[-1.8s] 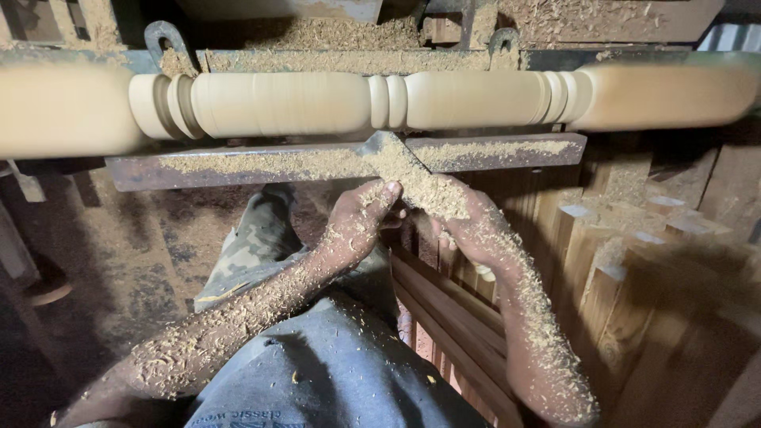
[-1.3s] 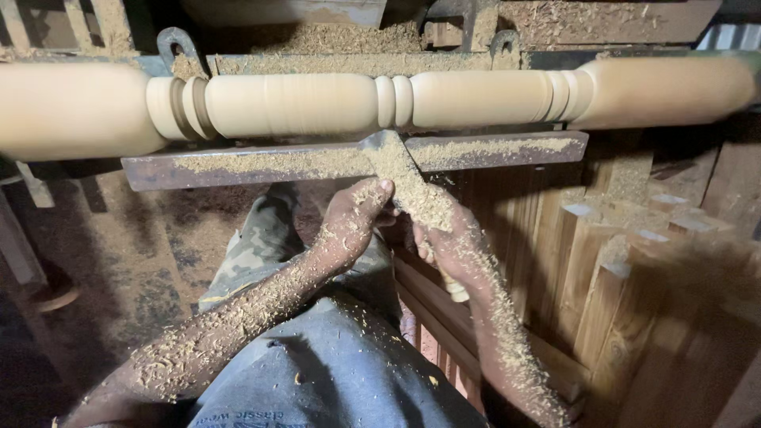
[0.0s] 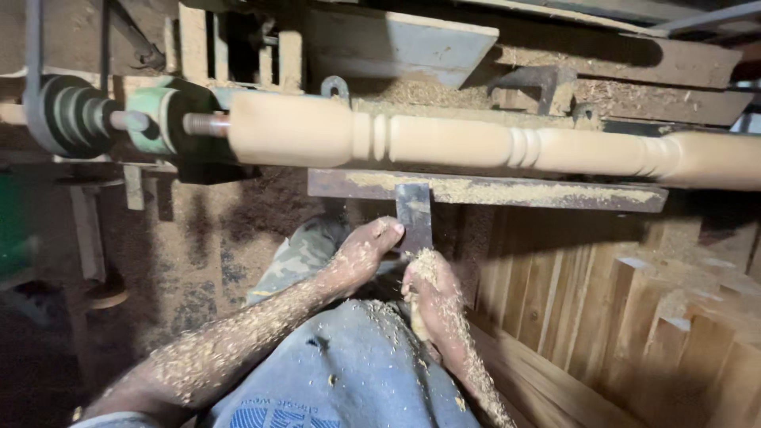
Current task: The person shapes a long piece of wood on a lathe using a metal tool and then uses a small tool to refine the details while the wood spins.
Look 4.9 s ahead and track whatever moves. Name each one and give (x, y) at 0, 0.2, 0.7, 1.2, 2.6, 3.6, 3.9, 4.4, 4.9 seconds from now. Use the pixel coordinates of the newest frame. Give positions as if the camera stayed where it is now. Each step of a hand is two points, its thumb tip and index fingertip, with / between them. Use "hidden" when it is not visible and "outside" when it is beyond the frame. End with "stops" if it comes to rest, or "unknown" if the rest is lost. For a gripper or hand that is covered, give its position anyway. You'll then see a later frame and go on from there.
wide flat chisel with wooden handle: (417, 244) (409, 246) (395, 237) (393, 238) (391, 239) (403, 233) (398, 233) (412, 231) (424, 243)
left hand: (402, 227)/(407, 231) (393, 223)/(398, 232) (395, 221)/(402, 236) (392, 224)/(399, 236) (396, 231)/(402, 222) (392, 231)/(392, 236) (379, 235)/(379, 233) (393, 241)/(391, 235) (401, 215)/(407, 224)
right hand: (415, 272)/(417, 252) (401, 263)/(397, 259) (391, 245)/(387, 232) (385, 251)/(383, 234) (381, 265)/(388, 257) (402, 254)/(391, 245) (402, 257)/(397, 246) (416, 249)/(416, 228) (421, 262)/(413, 256)

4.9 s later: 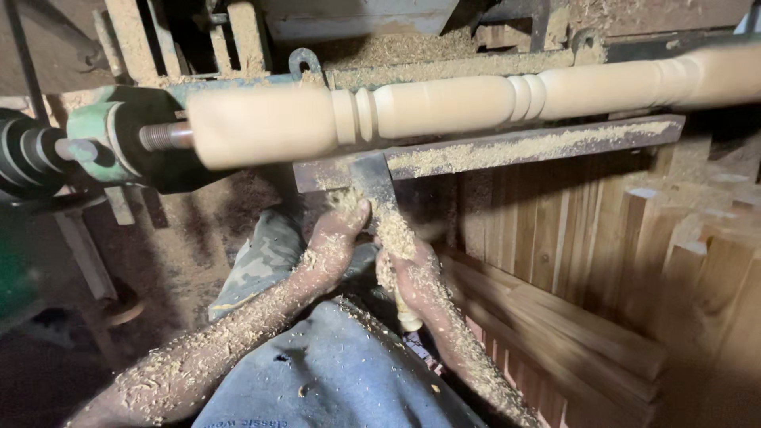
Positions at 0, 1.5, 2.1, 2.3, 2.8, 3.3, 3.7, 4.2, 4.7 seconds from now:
wide flat chisel with wooden handle: (389, 227) (398, 226) (398, 236) (391, 236) (374, 219) (375, 236) (388, 207) (391, 195) (397, 191)
left hand: (361, 202)/(370, 211) (368, 210)/(390, 215) (365, 223)/(385, 232) (364, 223)/(382, 228) (344, 196)/(367, 197) (359, 237)/(366, 231) (364, 188)/(379, 183) (360, 174)/(380, 174) (366, 169)/(383, 169)
right hand: (389, 247)/(381, 241) (400, 236)/(397, 240) (408, 253)/(409, 258) (399, 252)/(401, 236) (380, 237)/(377, 219) (387, 258)/(394, 241) (393, 227)/(411, 205) (394, 213)/(405, 192) (403, 212)/(411, 190)

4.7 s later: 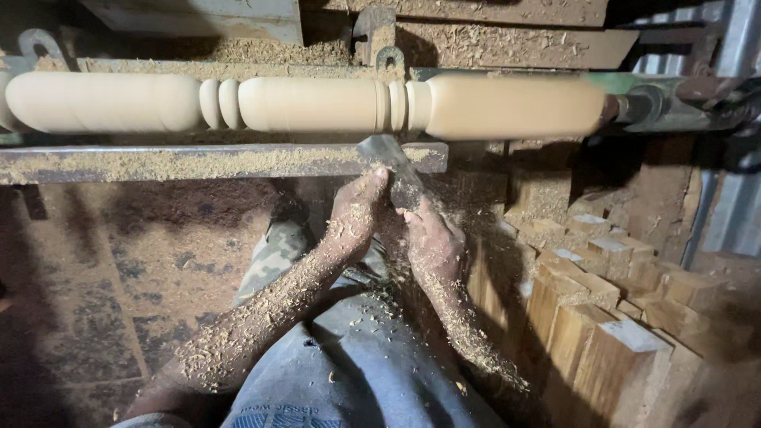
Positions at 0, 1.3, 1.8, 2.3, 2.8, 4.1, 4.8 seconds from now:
right hand: (412, 217)/(420, 196) (408, 214)/(418, 190) (410, 206)/(412, 183) (412, 207)/(417, 180) (407, 218)/(414, 186) (409, 218)/(422, 192) (420, 214)/(428, 184)

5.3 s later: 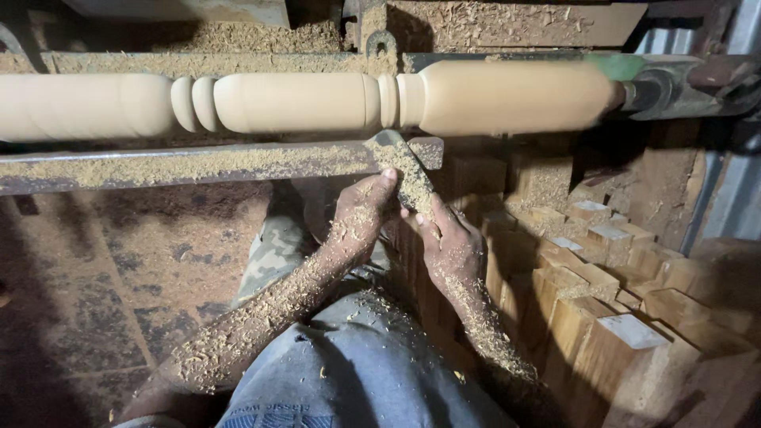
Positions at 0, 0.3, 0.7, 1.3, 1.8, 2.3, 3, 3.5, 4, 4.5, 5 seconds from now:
wide flat chisel with wooden handle: (416, 195) (421, 192) (421, 190) (422, 194) (421, 195) (416, 196) (405, 196) (405, 194) (406, 212) (395, 212) (392, 219)
left hand: (389, 173)/(406, 187) (394, 171)/(414, 179) (393, 169)/(410, 176) (392, 173)/(408, 181) (390, 178)/(408, 182) (386, 176)/(401, 185) (375, 168)/(388, 169) (375, 171)/(390, 183) (374, 182)/(391, 193) stops
right hand: (424, 220)/(434, 193) (433, 218)/(439, 192) (423, 221)/(431, 201) (431, 222)/(441, 190) (433, 219)/(441, 189) (420, 223)/(425, 205) (404, 224)/(421, 197) (417, 221)/(427, 190) (410, 231)/(415, 205) (391, 227)/(388, 218) (386, 232)/(388, 221)

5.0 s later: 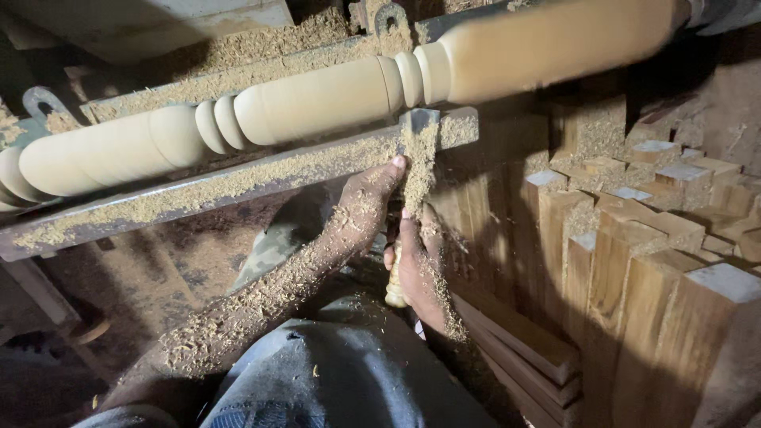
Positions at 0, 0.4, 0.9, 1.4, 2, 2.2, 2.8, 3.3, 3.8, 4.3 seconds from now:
wide flat chisel with wooden handle: (413, 200) (410, 192) (415, 182) (429, 182) (426, 184) (424, 186) (420, 183) (417, 179) (396, 199) (288, 231)
left hand: (398, 161)/(415, 175) (394, 159)/(410, 177) (399, 171)/(410, 173) (408, 171)/(416, 162) (408, 173)/(415, 169) (407, 172)/(416, 166) (404, 169)/(417, 161) (400, 163)/(414, 155) (366, 236)/(366, 225) (250, 290)/(261, 292)
right hand: (406, 213)/(410, 202) (405, 210)/(415, 200) (403, 216)/(403, 204) (417, 211)/(424, 204) (420, 206)/(422, 200) (418, 206)/(421, 206) (416, 202)/(415, 196) (415, 201)/(421, 187) (418, 222)/(429, 205) (323, 258)/(315, 225)

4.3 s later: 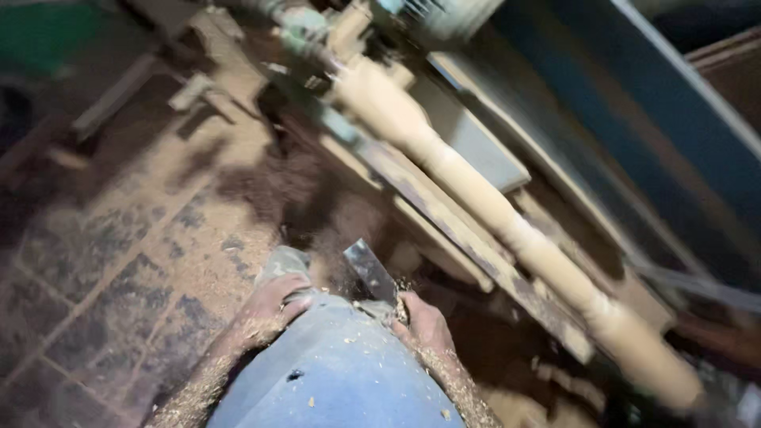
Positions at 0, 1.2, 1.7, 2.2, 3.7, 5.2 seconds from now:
wide flat chisel with wooden handle: (386, 289) outside hidden hidden hidden hidden
small chisel with yellow and black handle: hidden outside (170, 150) (383, 305) (435, 262) (445, 271)
left hand: (298, 301)/(295, 306) outside (187, 189)/(197, 147) (377, 266)/(380, 269) (435, 244)/(434, 261) (442, 250)/(441, 270)
right hand: (392, 322)/(398, 296) (122, 71)/(67, 17) (168, 200)/(196, 144) (371, 315)/(396, 299) (430, 271)/(451, 255) (442, 279)/(458, 260)

